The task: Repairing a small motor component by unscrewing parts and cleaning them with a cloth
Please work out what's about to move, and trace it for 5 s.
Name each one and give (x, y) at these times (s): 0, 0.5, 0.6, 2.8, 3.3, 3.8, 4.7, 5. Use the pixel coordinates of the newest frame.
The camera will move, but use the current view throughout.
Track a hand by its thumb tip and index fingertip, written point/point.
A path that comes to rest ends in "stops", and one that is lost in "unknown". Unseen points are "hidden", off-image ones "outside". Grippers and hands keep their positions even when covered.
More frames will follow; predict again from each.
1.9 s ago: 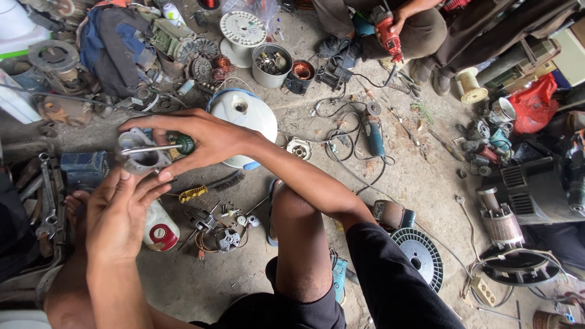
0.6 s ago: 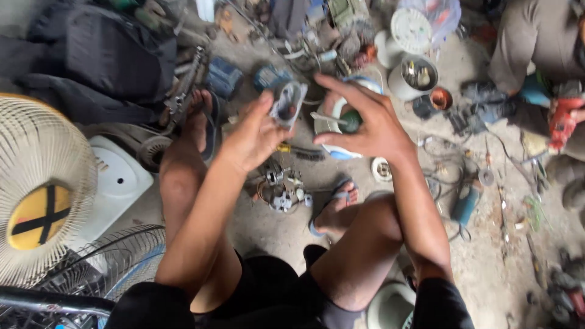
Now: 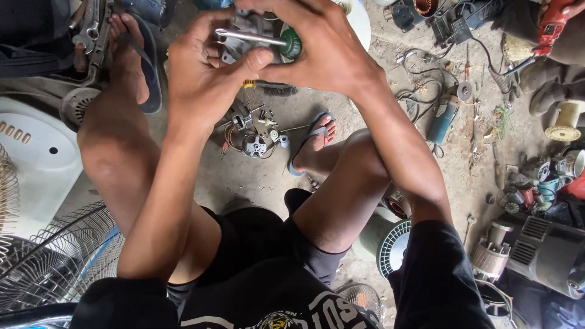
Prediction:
green-handled screwdriver: (282, 42) (329, 10) (325, 21) hidden hidden hidden (341, 104) (328, 119)
metal motor end cover: (245, 38) (282, 6) (279, 19) (265, 56) hidden hidden (259, 139) (258, 146)
left hand: (271, 53)/(245, 19) (285, 86)/outside (294, 74)/outside (256, 58)/(221, 42) unknown
right hand: (259, 61)/(243, 5) (287, 42)/outside (290, 55)/outside unknown

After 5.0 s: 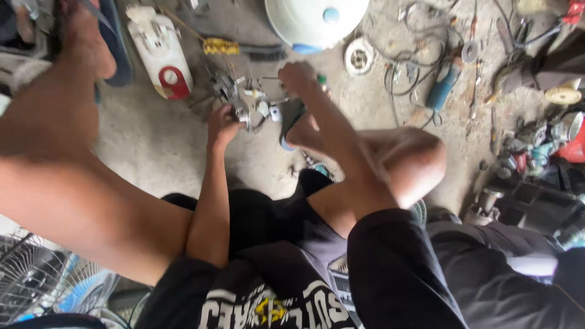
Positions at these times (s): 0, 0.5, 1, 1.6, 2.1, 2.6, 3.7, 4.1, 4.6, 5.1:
green-handled screwdriver: (319, 80) (272, 83) (272, 80) (273, 77) (278, 78) (273, 83) (270, 72) (266, 72) (261, 72) (293, 47)
metal motor end cover: (240, 114) (234, 115) (242, 120) (243, 123) (241, 124) (256, 112) (250, 113) stops
square stator with copper coils: (226, 87) (226, 87) (226, 87) (226, 87) (226, 87) (226, 87) (223, 83) (218, 81) (230, 67) (243, 30)
rotor shaft with metal end bracket: (219, 92) (219, 92) (219, 92) (219, 92) (219, 92) (219, 92) (217, 89) (214, 86) (232, 72) (248, 43)
left hand: (245, 120)/(235, 103) (240, 118)/(236, 113) (242, 123)/(240, 122) (243, 128)/(241, 125) (240, 130)/(237, 127) (254, 115)/(250, 115) (207, 94)/(209, 99) (203, 86)/(213, 93) (217, 72)/(212, 68) (177, 27)/(224, 37)
right hand: (287, 78)/(290, 78) (273, 93)/(280, 92) (275, 90)/(278, 83) (276, 86)/(278, 80) (278, 87)/(280, 80) (273, 87)/(275, 84) (267, 77)/(270, 70) (218, 84)/(229, 73) (239, 67)/(250, 71) (266, 36)/(277, 17)

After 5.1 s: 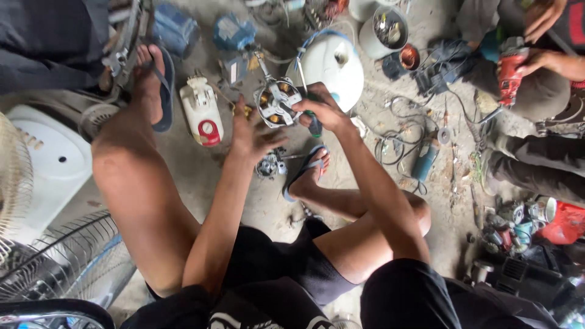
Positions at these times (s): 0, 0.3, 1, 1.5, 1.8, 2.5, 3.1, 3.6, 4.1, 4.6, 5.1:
green-handled screwdriver: (311, 116) (351, 76) (333, 87) (330, 93) (339, 93) (348, 92) (331, 98) (311, 107) (356, 102) (407, 85) (421, 54)
square stator with copper coils: (279, 102) (301, 86) (250, 75) (240, 75) (232, 76) (216, 72) (215, 72) (231, 76) (195, 77) (237, 104) (246, 117)
rotor shaft with metal end bracket: (283, 110) (312, 100) (266, 83) (260, 87) (261, 89) (264, 90) (262, 94) (270, 104) (310, 99) (363, 49) (392, 12)
left hand: (242, 96)/(266, 105) (282, 23)/(316, 50) (250, 69)/(230, 43) (233, 70)/(218, 44) (225, 69)/(217, 43) (211, 61)/(216, 40) (211, 67)/(218, 38) (232, 75)/(225, 45) (172, 52)/(200, 47) (214, 72)/(252, 83) (260, 133)/(246, 111)
right hand: (294, 107)/(302, 98) (323, 91)/(315, 74) (299, 97)/(298, 96) (301, 98)/(298, 102) (307, 99)/(304, 102) (317, 101)/(313, 105) (305, 121)/(301, 108) (289, 121)/(298, 116) (329, 113)/(336, 115) (372, 74)/(373, 86) (400, 21)/(392, 48)

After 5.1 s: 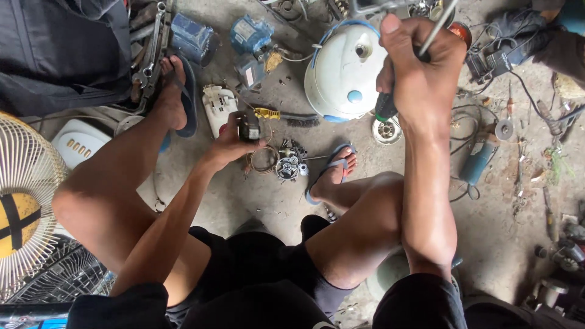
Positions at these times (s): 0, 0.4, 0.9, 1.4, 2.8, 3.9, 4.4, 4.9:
green-handled screwdriver: (420, 57) (404, 70) (385, 57) (328, 92) (261, 161) (272, 172) (268, 172) (265, 174)
square stator with copper coils: (249, 128) (265, 141) (257, 132) (250, 135) (245, 146) (248, 141) stops
rotor shaft with metal end bracket: (377, 7) (361, 31) (348, 51) (308, 88) (265, 150) (267, 152) stops
left hand: (263, 144)/(251, 120) (264, 158)/(265, 124) (248, 146)/(260, 120) (252, 153)/(252, 121) (243, 155)/(244, 141) (267, 165)/(257, 152) (268, 158)/(261, 152) (267, 154)/(262, 149)
right hand: (387, 17)/(383, 51) (383, 31)/(395, 63) (363, 50)/(375, 75) (315, 101)/(331, 109) (257, 160)/(263, 166) (265, 167)/(265, 171) (264, 168)/(264, 175) (262, 174)/(267, 169)

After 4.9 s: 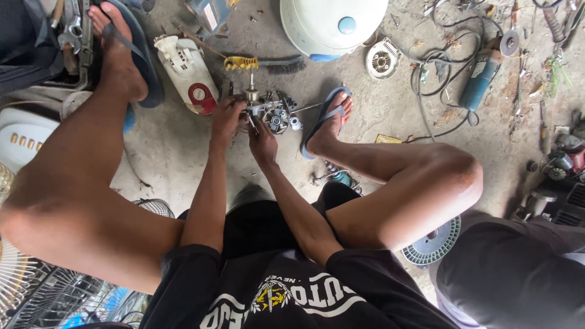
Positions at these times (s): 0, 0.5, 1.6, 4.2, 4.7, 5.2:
green-handled screwdriver: (253, 127) (268, 138) (251, 145) stops
rotor shaft with metal end bracket: (253, 101) (247, 103) (240, 108) stops
left hand: (251, 103)/(244, 98) (236, 100)/(238, 100) (184, 11)/(183, 3) unknown
right hand: (250, 127)/(253, 121) (265, 137)/(266, 132) (239, 122)/(254, 117) outside outside outside

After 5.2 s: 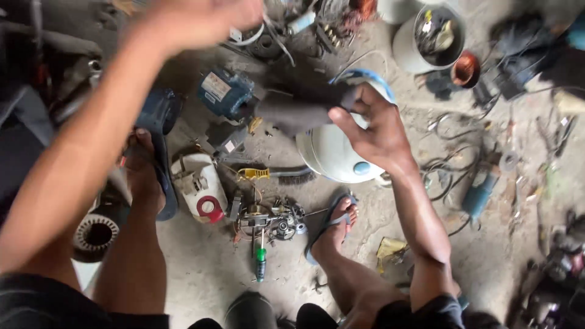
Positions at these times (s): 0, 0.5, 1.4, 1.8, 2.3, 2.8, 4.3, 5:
dark grey cloth: (297, 110) (273, 291) outside outside outside (372, 291) outside outside
left hand: (261, 10)/outside (284, 243)/(269, 250) outside outside outside outside outside outside
right hand: (334, 110)/(350, 114) (340, 265)/(329, 249) outside outside (329, 292)/(315, 298) (445, 264)/(422, 266) outside outside

